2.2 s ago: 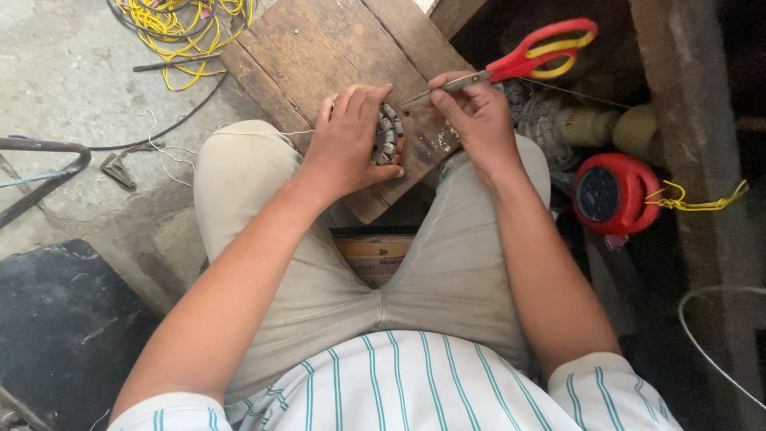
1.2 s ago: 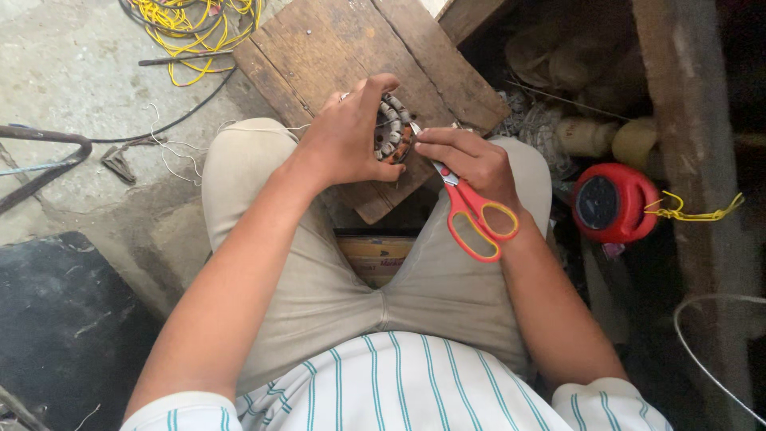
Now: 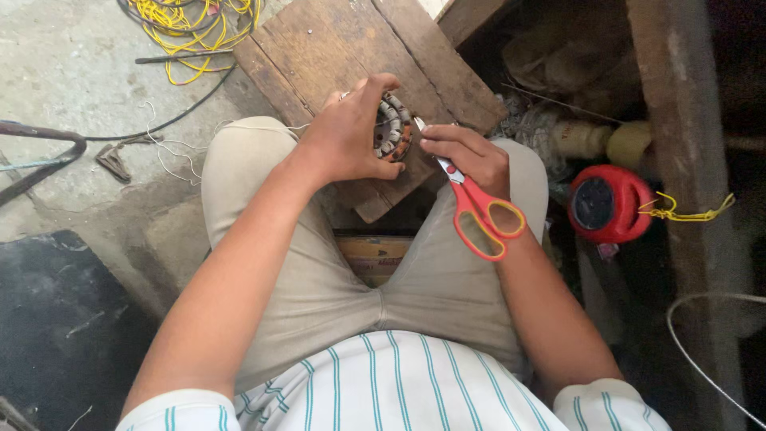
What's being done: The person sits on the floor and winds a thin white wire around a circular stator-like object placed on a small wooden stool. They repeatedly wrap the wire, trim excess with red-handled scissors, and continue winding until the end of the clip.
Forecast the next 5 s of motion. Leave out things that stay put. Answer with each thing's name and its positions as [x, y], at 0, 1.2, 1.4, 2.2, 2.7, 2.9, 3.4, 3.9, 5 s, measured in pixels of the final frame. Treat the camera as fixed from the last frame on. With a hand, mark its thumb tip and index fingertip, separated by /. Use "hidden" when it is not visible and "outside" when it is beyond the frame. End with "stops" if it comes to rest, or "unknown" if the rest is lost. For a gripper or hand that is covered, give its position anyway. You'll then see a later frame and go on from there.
red-handled scissors: [467, 192] [431, 206] [428, 209] [392, 211] [421, 215] [498, 167] [419, 51] stops
left hand: [396, 170]/[390, 86] [395, 166]/[390, 89] [393, 173]/[392, 91] [384, 143]/[389, 92] [397, 170]/[390, 100] [402, 167]/[393, 96] [403, 175]/[391, 96] stops
right hand: [436, 159]/[425, 143] [413, 157]/[413, 148] [415, 161]/[412, 151] [399, 164]/[404, 155] [418, 175]/[411, 162] [445, 145]/[447, 135] [446, 107]/[451, 98] [414, 126]/[422, 123] [423, 137]/[425, 126]

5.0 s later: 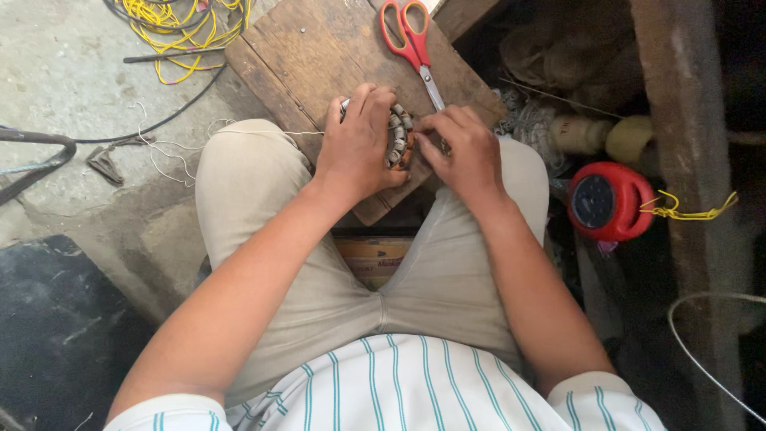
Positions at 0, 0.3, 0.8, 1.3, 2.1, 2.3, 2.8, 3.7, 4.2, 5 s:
red-handled scissors: [418, 54] [418, 54] [418, 54] [418, 54] [418, 54] [418, 54] [418, 54] [437, 44] [479, 72] [462, 77]
round motor stator: [391, 135] [391, 136] [391, 136] [390, 140] [387, 136] [384, 140] [394, 141] [393, 152] stops
left hand: [404, 176]/[391, 94] [403, 177]/[390, 94] [404, 177]/[390, 94] [409, 182]/[392, 99] [389, 127]/[386, 118] [394, 123]/[390, 114] [392, 128]/[397, 113] [404, 126]/[399, 116] stops
right hand: [423, 138]/[424, 127] [422, 139]/[418, 129] [424, 136]/[417, 126] [423, 135]/[418, 128] [409, 128]/[416, 123] [402, 127]/[412, 124] [434, 115]/[440, 113] [433, 115]/[431, 100] [428, 118]/[428, 109] [425, 119]/[422, 109]

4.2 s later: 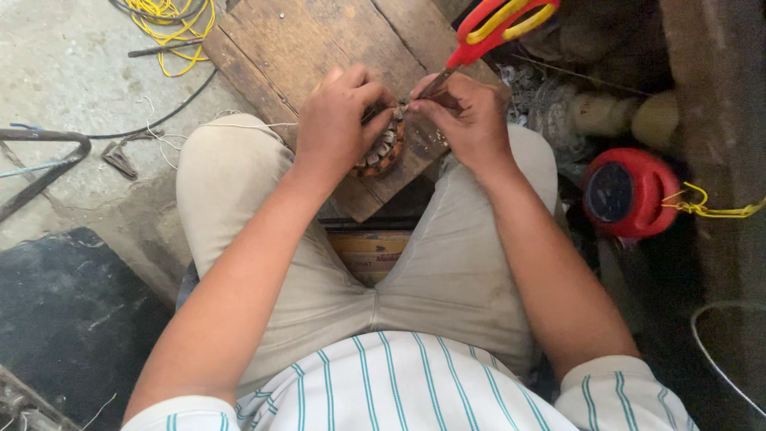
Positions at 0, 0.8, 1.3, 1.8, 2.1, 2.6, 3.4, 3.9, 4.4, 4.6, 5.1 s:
red-handled scissors: [469, 50] [450, 58] [448, 62] [427, 34] [413, 27] [408, 29] [437, 31] [399, 58] stops
round motor stator: [381, 146] [377, 145] [377, 145] [378, 146] [380, 146] [382, 148] [381, 143] [379, 146] [357, 149] [356, 148] [356, 156]
thin white wire: [275, 125] [275, 125] [275, 125] [275, 125] [275, 125] [275, 125] [288, 105] [404, 119] [393, 120] [395, 127] [413, 124]
left hand: [389, 115]/[385, 102] [389, 110]/[383, 100] [390, 114]/[382, 101] [390, 111]/[382, 100] [393, 114]/[385, 98] [394, 115]/[386, 100] [411, 136]/[400, 114] [402, 128]/[392, 106] [400, 122]/[378, 127] [404, 139]/[383, 132] [404, 149]/[386, 141]
right hand: [418, 105]/[418, 95] [415, 106]/[411, 96] [415, 107]/[410, 100] [408, 100]/[403, 95] [403, 89]/[396, 90] [401, 81]/[414, 103] [443, 61]/[431, 91] [431, 93]/[458, 69] [402, 138]/[404, 117] [406, 149]/[401, 124] [470, 93]/[436, 72]

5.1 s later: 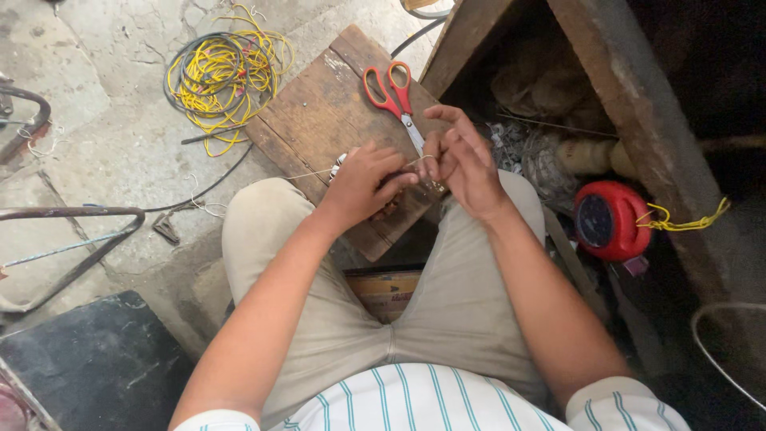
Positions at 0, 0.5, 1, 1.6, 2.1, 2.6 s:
round motor stator: [373, 189] [369, 196] [351, 206] [358, 203] stops
thin white wire: [416, 162] [378, 154] [279, 156] [268, 159] [274, 166] [268, 167]
left hand: [411, 182]/[396, 176] [342, 136]/[356, 166] [241, 131]/[255, 170] [177, 147]/[175, 160] [155, 140]/[157, 155] unknown
right hand: [458, 136]/[432, 121] [403, 166]/[398, 175] [380, 202]/[376, 195] [392, 183]/[386, 188] [425, 166]/[416, 181] [429, 188]/[410, 195]

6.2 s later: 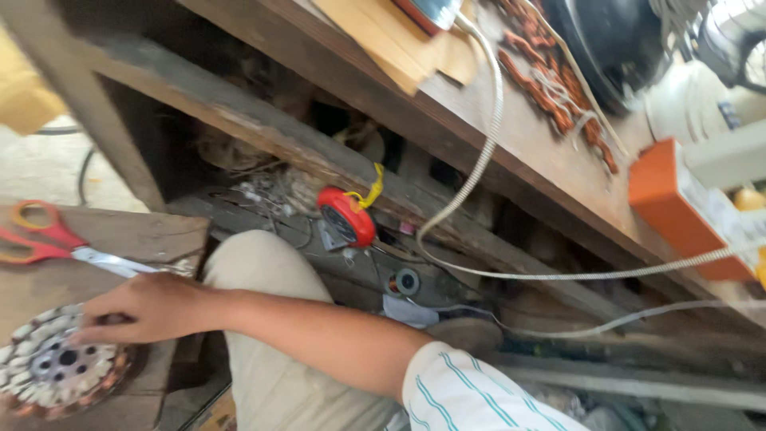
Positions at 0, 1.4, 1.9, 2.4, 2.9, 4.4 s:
round motor stator: [62, 359] [92, 390] [108, 386] [104, 381] [79, 377] [54, 376]
left hand: [82, 374]/[38, 346] [128, 369]/[47, 368] [145, 372]/[59, 357] [118, 368]/[43, 356] [88, 378]/[15, 359] [123, 345]/[126, 334]
right hand: [86, 347]/[95, 343] [127, 355]/[116, 341] [145, 349]/[129, 333] [144, 339]/[131, 322] [136, 338]/[134, 327] [142, 276]/[145, 270]

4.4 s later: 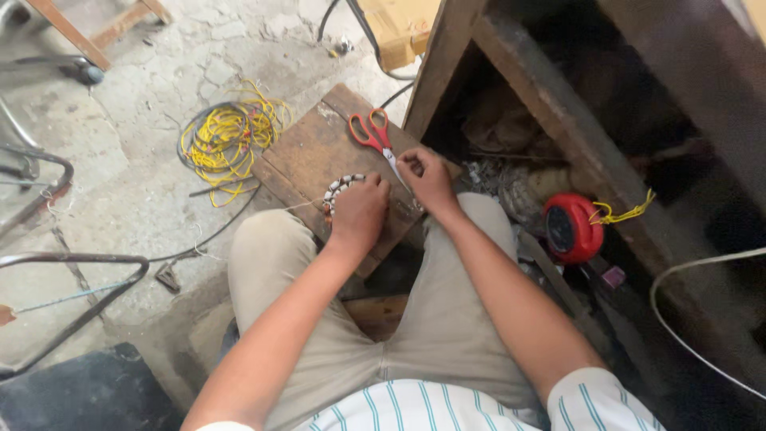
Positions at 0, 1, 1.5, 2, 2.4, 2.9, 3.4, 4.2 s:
round motor stator: [343, 195] [342, 214] [339, 206] [344, 210] [343, 210] [340, 211] [365, 220] [334, 213]
thin white wire: [302, 205] [383, 186] [382, 182] [391, 180] [390, 185] [388, 187] stops
left hand: [376, 202]/[381, 196] [377, 208]/[379, 192] [382, 203]/[374, 197] [382, 199]/[384, 194] [385, 203]/[382, 197] [393, 212]/[381, 203] [385, 204]/[376, 201] [370, 211]/[369, 205]
right hand: [400, 167]/[401, 165] [389, 184]/[390, 176] [389, 184]/[389, 177] [394, 186]/[394, 178] [394, 186]/[395, 180] [395, 187]/[396, 182] stops

